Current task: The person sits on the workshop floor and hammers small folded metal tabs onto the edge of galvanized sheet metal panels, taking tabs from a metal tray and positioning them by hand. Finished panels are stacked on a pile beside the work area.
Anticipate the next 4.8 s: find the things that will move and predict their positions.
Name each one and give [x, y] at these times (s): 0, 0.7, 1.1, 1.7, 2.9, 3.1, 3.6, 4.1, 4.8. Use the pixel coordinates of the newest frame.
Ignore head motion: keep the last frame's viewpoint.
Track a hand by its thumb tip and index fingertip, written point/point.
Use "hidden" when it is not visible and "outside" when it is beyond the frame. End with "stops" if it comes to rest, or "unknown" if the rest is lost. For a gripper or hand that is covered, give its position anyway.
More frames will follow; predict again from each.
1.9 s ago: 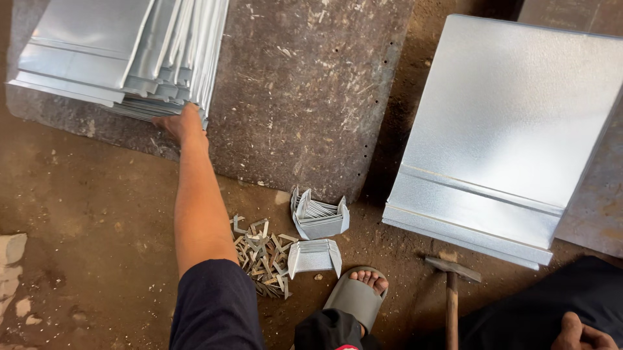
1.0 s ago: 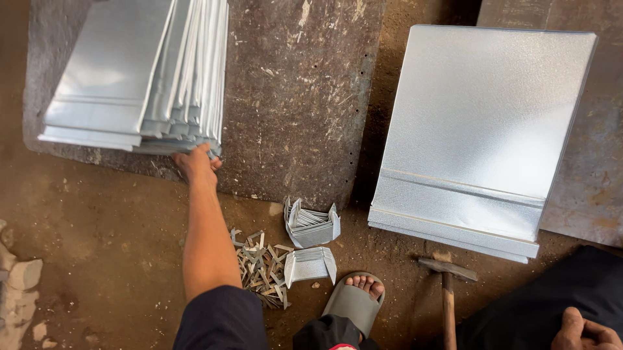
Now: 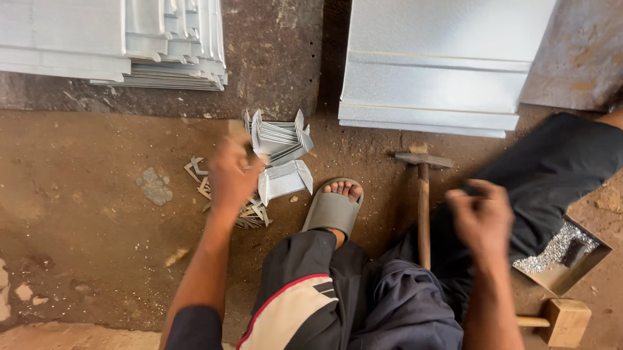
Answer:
folded metal handle tab: [285, 181] [285, 181] [304, 168] [374, 163] [419, 153] [454, 73] [447, 91] [449, 91] [470, 92]
left hand: [265, 154]/[244, 130] [256, 172]/[254, 158] [300, 181]/[293, 173] [371, 171]/[369, 168] [410, 139]/[419, 140] [443, 61]/[464, 53] [430, 85]/[439, 80] [459, 189]/[474, 186] [438, 136]/[465, 78]
right hand: [457, 195]/[474, 187] [391, 196]/[405, 204] [360, 205]/[364, 203] [394, 179]/[396, 172] [416, 182]/[420, 172] [594, 234]/[593, 230] [544, 249]/[545, 246] [569, 263]/[557, 261] [460, 164]/[464, 157]

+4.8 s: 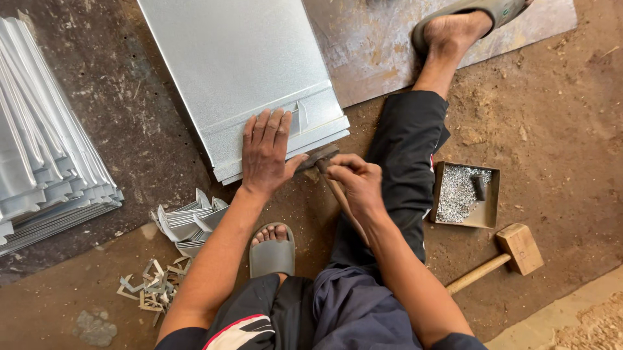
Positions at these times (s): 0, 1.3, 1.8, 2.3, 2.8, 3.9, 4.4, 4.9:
steel hammer with wooden handle: [331, 182] [326, 175] [355, 184] [334, 155] [341, 160] [330, 148] [316, 155] [353, 170]
left hand: [305, 159]/[287, 113] [284, 156]/[279, 113] [282, 156]/[281, 118] [305, 154]/[279, 118] stops
right hand: [331, 170]/[331, 163] [322, 184]/[334, 169] [360, 226]/[372, 229] [340, 182]/[343, 199] [337, 185]/[338, 196] [333, 183]/[330, 196] [329, 181]/[332, 196] [331, 187]/[332, 196]

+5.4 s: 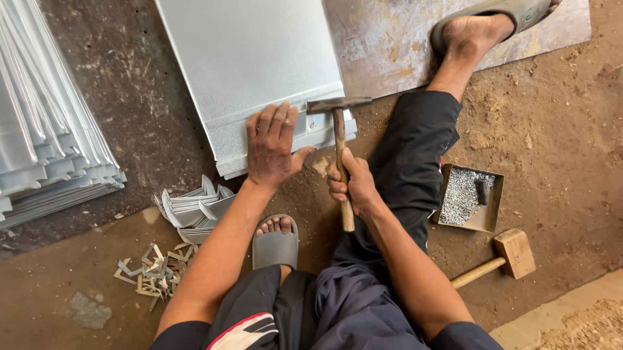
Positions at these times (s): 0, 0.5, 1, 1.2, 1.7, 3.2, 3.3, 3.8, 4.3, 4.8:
galvanized sheet metal panel: [253, 68] [253, 68] [240, 60] [206, 32] [243, 75] [254, 70] [254, 70] [268, 71] [266, 84] [266, 84]
folded metal handle tab: [301, 122] [301, 120] [267, 94] [219, 36] [292, 114] [305, 121] [306, 120] [301, 107] [305, 128] [305, 128]
steel hammer with wooden handle: [340, 136] [339, 187] [598, 123] [415, 104] [363, 187] [342, 191] [342, 191] [342, 191] [356, 190] [339, 144]
left hand: [313, 153]/[293, 109] [313, 153]/[292, 108] [257, 144]/[255, 81] [229, 108]/[206, 16] [267, 155]/[284, 103] [308, 152]/[300, 109] [306, 156]/[301, 110] [303, 152]/[291, 88] [297, 162]/[300, 120] [294, 165]/[300, 120]
right hand: [350, 149]/[341, 174] [337, 217]/[353, 233] [452, 115]/[445, 132] [484, 95]/[460, 96] [357, 220]/[367, 235] [345, 172]/[343, 171] [327, 170]/[323, 166] [327, 136]/[335, 125] [368, 220]/[364, 228] [349, 175]/[353, 193]

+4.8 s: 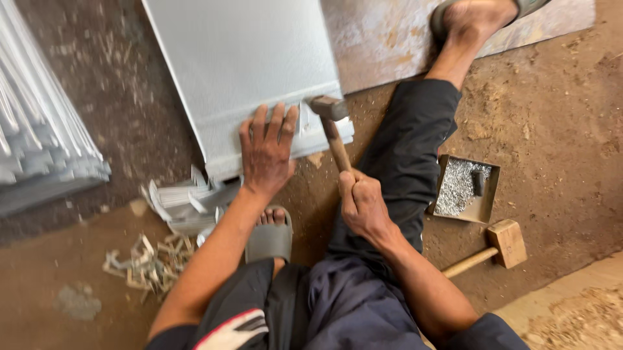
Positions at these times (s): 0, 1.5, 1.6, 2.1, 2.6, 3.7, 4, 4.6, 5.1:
galvanized sheet metal panel: [245, 70] [245, 70] [245, 70] [245, 70] [245, 70] [286, 49] [285, 52] [287, 59] [287, 59]
folded metal handle tab: [299, 119] [298, 121] [299, 122] [299, 121] [292, 125] [317, 100] stops
steel hammer with wooden handle: [334, 136] [392, 172] [327, 137] [331, 139] [325, 183] [333, 199] [333, 199] [318, 180] [347, 184]
left hand: [287, 158]/[293, 111] [288, 146]/[294, 108] [279, 146]/[291, 107] [286, 145]/[295, 105] [281, 160]/[276, 113] [287, 148]/[278, 127] [289, 149]/[277, 128] [296, 155]/[283, 133] [305, 104]/[296, 92]
right hand: [344, 168]/[347, 187] [364, 185]/[357, 195] [337, 174]/[342, 191] [337, 170]/[342, 180] [333, 201]/[349, 191] [353, 171]/[356, 163] [307, 153]/[308, 149] [312, 198]/[326, 177] [353, 211]/[345, 211]

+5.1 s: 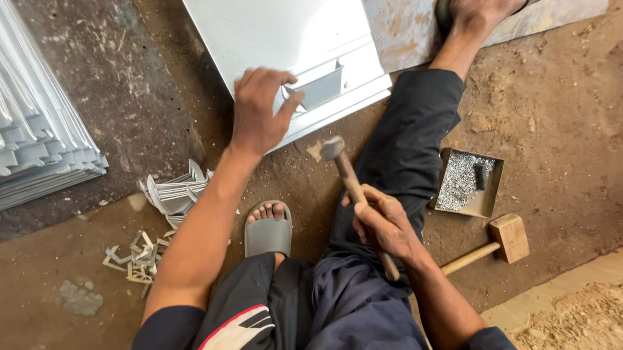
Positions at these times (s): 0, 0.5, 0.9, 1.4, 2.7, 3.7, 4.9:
galvanized sheet metal panel: [287, 53] [287, 53] [287, 53] [287, 53] [287, 53] [287, 53] [300, 33]
steel hammer with wooden handle: [347, 175] [326, 131] [320, 134] [337, 149] [324, 128] [334, 184] [334, 184]
left hand: [304, 93]/[294, 81] [303, 89]/[306, 78] [304, 87]/[307, 79] [302, 87]/[306, 79] [299, 90]/[305, 79] [305, 86]/[303, 81] [287, 140]/[276, 97]
right hand: [353, 203]/[345, 203] [341, 162]/[345, 177] [332, 171]/[339, 182] [345, 168]/[340, 166] [335, 164]/[338, 180] [450, 182]/[463, 186] [295, 104]/[299, 95]

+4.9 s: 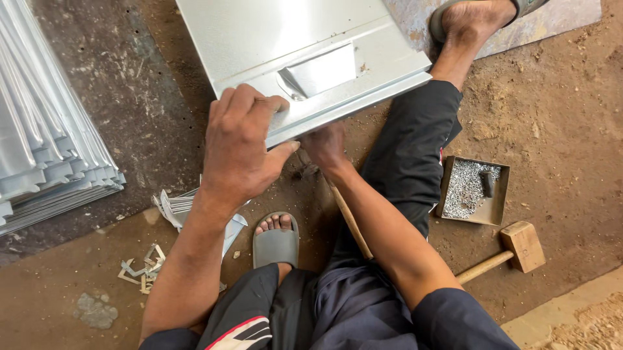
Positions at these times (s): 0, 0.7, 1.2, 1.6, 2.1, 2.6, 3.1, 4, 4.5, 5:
galvanized sheet metal panel: [297, 53] [272, 66] [272, 66] [272, 66] [272, 66] [272, 66] [272, 66] [272, 66] [221, 79] outside
folded metal handle tab: [319, 74] [319, 74] [319, 74] [319, 74] [319, 74] [319, 74] [319, 74] [319, 74] [317, 98] [274, 49]
steel hammer with wooden handle: [337, 196] [346, 161] [318, 137] [315, 128] [327, 135] [313, 130] [367, 176] [311, 133] [321, 192] [320, 183]
left hand: [290, 152]/[279, 112] [304, 160]/[300, 135] [304, 157]/[301, 136] [302, 157]/[300, 135] [302, 158]/[299, 134] [301, 156]/[299, 133] [302, 156]/[300, 134] [298, 152]/[299, 132] [343, 127]/[339, 84] [288, 96]/[299, 57]
right hand: [299, 119]/[302, 111] [362, 195]/[363, 213] [339, 169]/[346, 182] [337, 165]/[346, 183] [350, 172]/[346, 200] [339, 169]/[344, 187] [347, 179]/[345, 171] [335, 161]/[343, 174] [321, 206]/[331, 215] [326, 205]/[340, 218]

